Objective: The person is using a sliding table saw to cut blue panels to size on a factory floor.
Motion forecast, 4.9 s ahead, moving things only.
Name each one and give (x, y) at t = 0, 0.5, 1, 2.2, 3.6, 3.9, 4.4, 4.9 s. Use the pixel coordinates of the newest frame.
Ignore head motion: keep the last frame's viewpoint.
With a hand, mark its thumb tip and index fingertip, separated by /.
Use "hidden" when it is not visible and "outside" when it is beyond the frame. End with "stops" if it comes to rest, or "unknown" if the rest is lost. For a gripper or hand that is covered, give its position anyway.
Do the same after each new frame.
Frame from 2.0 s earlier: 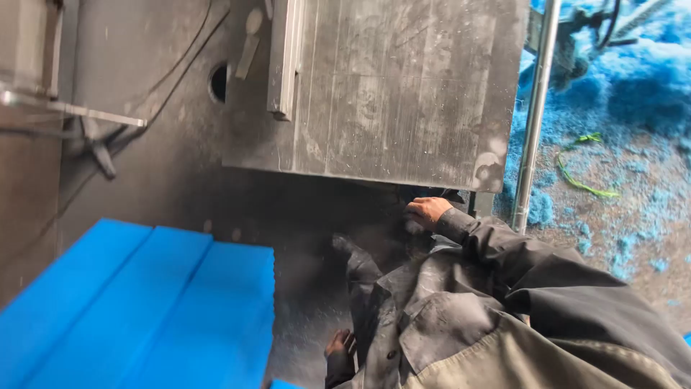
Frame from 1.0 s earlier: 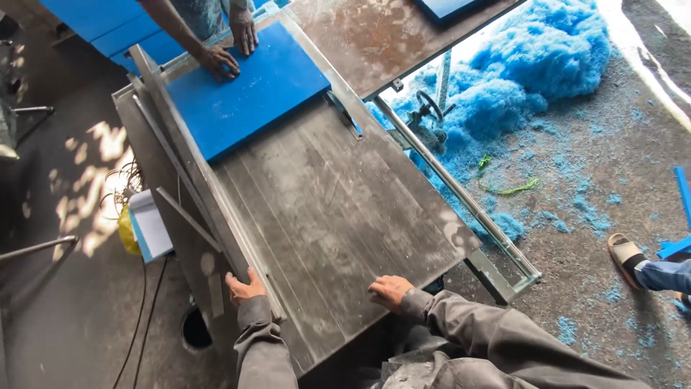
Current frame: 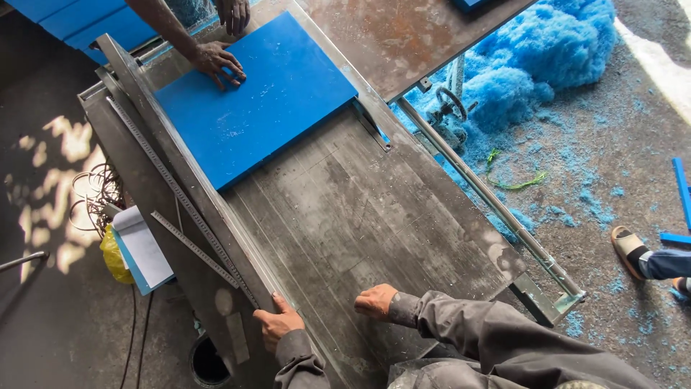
small blue panel: (256, 99) (256, 99) (256, 99) (256, 148) (305, 170) (319, 180) (389, 189) (387, 232)
narrow blue offcut strip: hidden hidden hidden (414, 176) (414, 176) (414, 176) (414, 176) (389, 158)
left hand: (276, 293)/(264, 313) (278, 304)/(257, 323) (281, 324)/(271, 346) (264, 326)/(247, 347) (257, 313)/(232, 328) (254, 299)/(224, 307) (331, 206)/(314, 196) (320, 205)/(302, 203)
right hand: (359, 311)/(360, 306) (360, 342)/(362, 337) (307, 261)/(307, 256) (266, 192)/(263, 172) (306, 238)/(304, 214) (319, 256)/(316, 231) (377, 280)/(370, 258) (449, 175)/(456, 171)

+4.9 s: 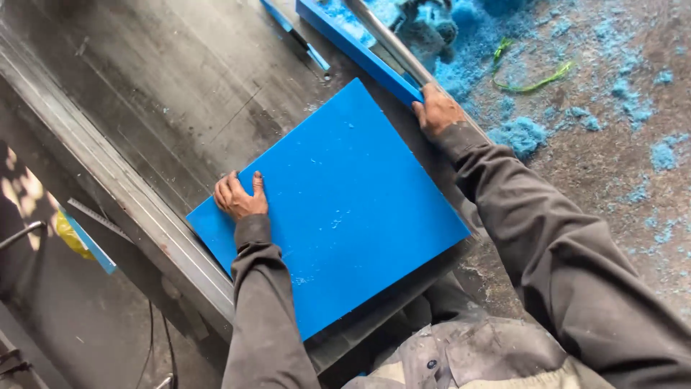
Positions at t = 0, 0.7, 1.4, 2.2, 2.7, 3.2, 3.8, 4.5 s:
small blue panel: (329, 207) (364, 249) (442, 260) outside outside outside hidden hidden
left hand: (256, 175)/(237, 173) (366, 323)/(380, 319) (385, 326)/(381, 313) (352, 67)/(353, 69) (344, 24)/(337, 20) (399, 137)/(395, 131) (569, 186)/(566, 185) (673, 373)/(668, 365)
right hand: (413, 106)/(423, 97) (467, 253)/(482, 241) (552, 275)/(530, 245) (525, 71)/(530, 61) (387, 30)/(384, 29) outside (401, 106)/(399, 110) (412, 279)/(423, 278)

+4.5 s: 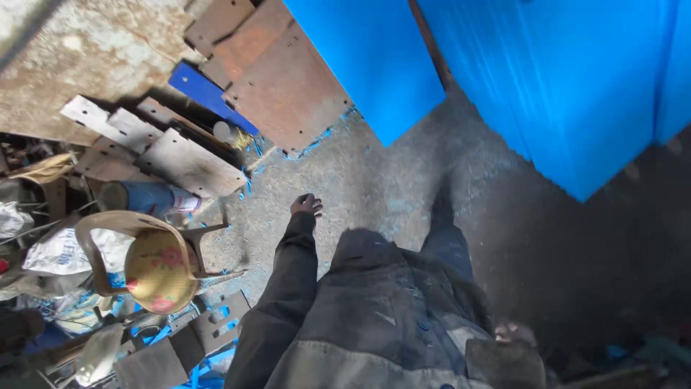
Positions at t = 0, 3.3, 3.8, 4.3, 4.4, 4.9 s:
large blue panel: hidden (277, 292) outside outside outside outside
left hand: (309, 188)/(310, 188) (355, 305)/(376, 297) outside outside outside outside

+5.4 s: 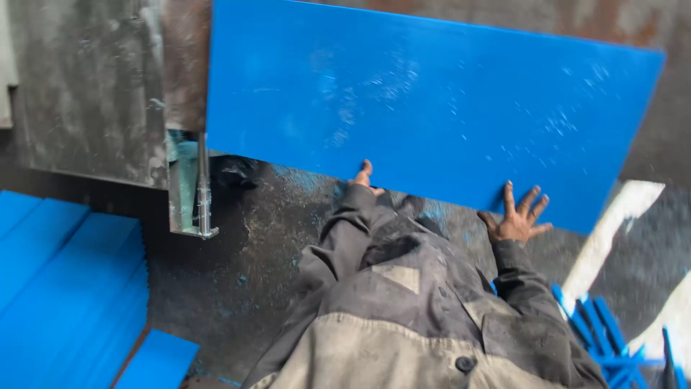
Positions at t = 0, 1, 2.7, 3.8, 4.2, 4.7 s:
large blue panel: (426, 108) (404, 82) outside stops
left hand: (364, 162)/(358, 176) (382, 125)/(385, 127) unknown
right hand: (481, 222)/(512, 187) (473, 199)/(495, 166) (460, 174)/(452, 163) (272, 236)/(267, 229) (266, 230)/(268, 220) (239, 187)/(240, 176)

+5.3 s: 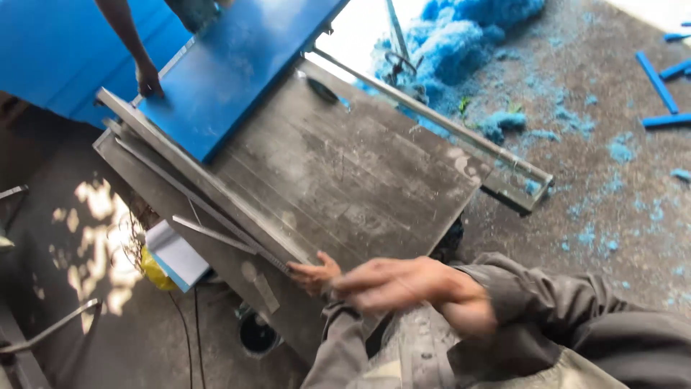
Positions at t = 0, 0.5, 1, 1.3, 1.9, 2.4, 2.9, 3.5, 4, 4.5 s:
left hand: (322, 254)/(290, 263) (309, 248)/(279, 259) (308, 255)/(276, 271) (307, 252)/(273, 269) (304, 246)/(268, 260) (303, 244)/(266, 255) (301, 240)/(263, 250) (303, 238)/(267, 246) (308, 237)/(272, 241) (312, 240)/(276, 245)
right hand: (458, 319)/(367, 309) outside (352, 218)/(343, 214) (379, 208)/(366, 199) (383, 202)/(366, 195) (383, 204)/(367, 195) (381, 201)/(364, 193) (386, 200)/(369, 191) (391, 200)/(376, 190) (394, 199)/(378, 190)

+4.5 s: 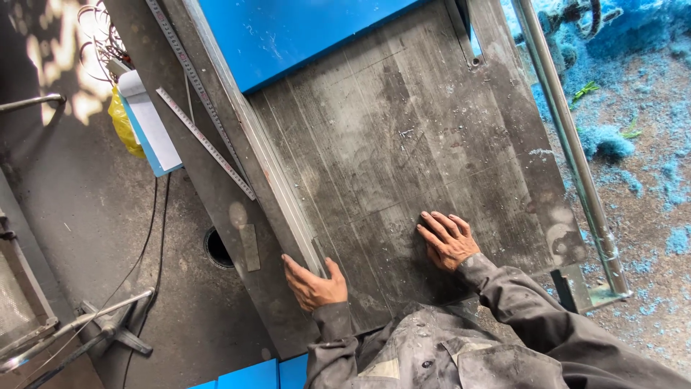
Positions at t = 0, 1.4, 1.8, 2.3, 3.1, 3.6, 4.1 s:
large blue panel: (297, 32) (231, 39) (267, 50) (291, 51) (310, 55) (337, 68) (427, 131)
left hand: (326, 258)/(284, 254) (309, 282)/(267, 286) (304, 277)/(260, 278) (296, 267)/(249, 261) (293, 252)/(245, 244) (293, 236)/(246, 229) (293, 248)/(269, 240)
right hand: (431, 244)/(421, 226) (296, 97)/(292, 64) (307, 111)/(306, 78) (313, 119)/(314, 86) (318, 139)/(318, 108) (330, 157)/(331, 128) (385, 215)/(386, 188)

